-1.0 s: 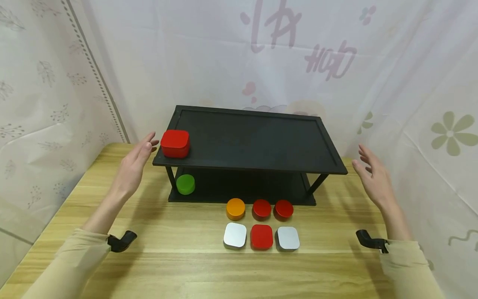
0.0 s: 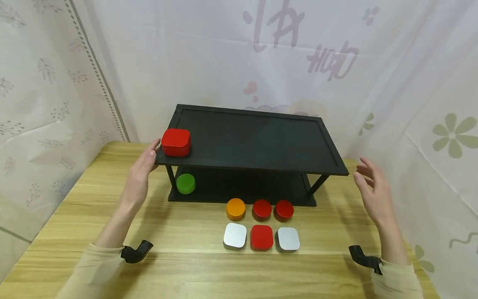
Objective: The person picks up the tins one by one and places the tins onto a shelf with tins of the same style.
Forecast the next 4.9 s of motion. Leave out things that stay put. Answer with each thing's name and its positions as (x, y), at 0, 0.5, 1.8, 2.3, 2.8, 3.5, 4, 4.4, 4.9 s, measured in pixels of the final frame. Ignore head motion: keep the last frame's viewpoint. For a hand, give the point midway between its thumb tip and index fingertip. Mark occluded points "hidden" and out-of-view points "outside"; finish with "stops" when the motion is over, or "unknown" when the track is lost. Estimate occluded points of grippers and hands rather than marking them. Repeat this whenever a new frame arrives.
left hand: (150, 143) (152, 146) (154, 149) stops
right hand: (354, 165) (349, 178) (311, 198) (303, 202) (296, 208) (292, 216) (289, 222) (288, 228) (284, 238)

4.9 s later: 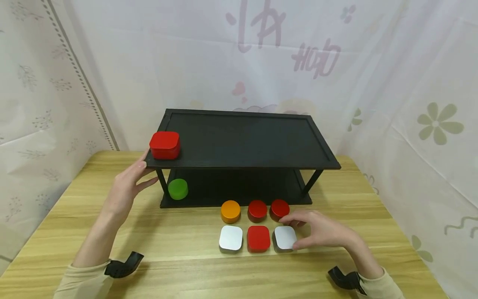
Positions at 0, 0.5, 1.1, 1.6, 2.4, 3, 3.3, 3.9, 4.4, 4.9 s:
silver square tin: (285, 238) (285, 238) (285, 239) (286, 238) (289, 234) (290, 227) (293, 222) (296, 215) (296, 208) (287, 202)
right hand: (280, 237) (278, 242) (279, 244) (280, 242) (282, 237) (283, 230) (286, 226) (289, 217) (288, 211) (279, 205)

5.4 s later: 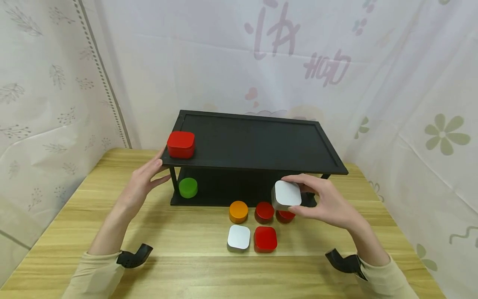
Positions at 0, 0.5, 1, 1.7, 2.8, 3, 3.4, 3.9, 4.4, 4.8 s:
silver square tin: (287, 195) (279, 180) (269, 168) (249, 155) (230, 145) (228, 143) (224, 141) (221, 144) stops
right hand: (281, 198) (274, 183) (263, 169) (243, 156) (223, 144) (222, 143) (218, 140) (215, 143) stops

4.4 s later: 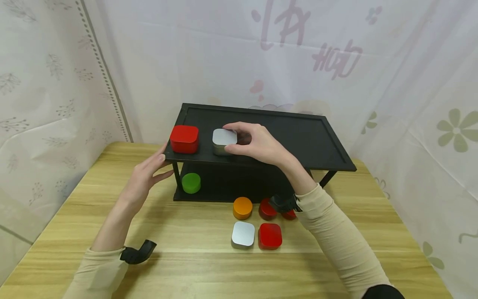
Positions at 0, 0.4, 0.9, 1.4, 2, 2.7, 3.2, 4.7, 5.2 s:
right hand: (218, 140) (218, 140) (218, 140) (222, 138) (229, 141) (238, 151) (248, 159) (266, 185) (266, 194)

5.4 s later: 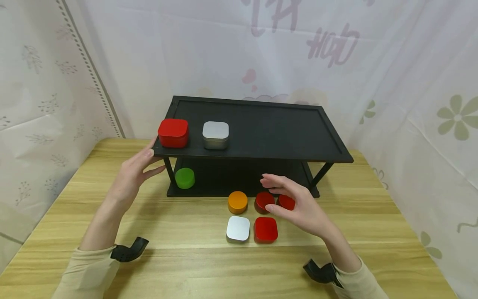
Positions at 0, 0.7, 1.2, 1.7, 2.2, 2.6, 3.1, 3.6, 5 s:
right hand: (259, 193) (259, 206) (259, 213) (259, 217) (259, 222) (260, 227) stops

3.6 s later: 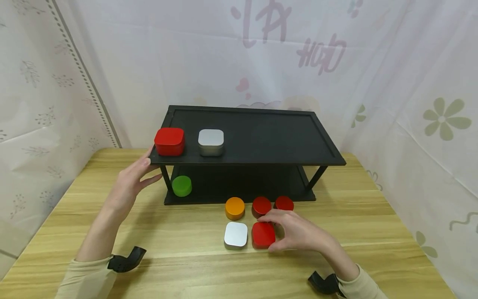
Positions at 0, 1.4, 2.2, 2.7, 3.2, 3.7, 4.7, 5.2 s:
red square tin: (264, 235) (265, 232) (265, 227) (265, 225) (265, 222) (264, 220) (263, 217) (263, 212)
right hand: (257, 238) (257, 234) (258, 228) (257, 226) (257, 224) (257, 223) (255, 220) (256, 214)

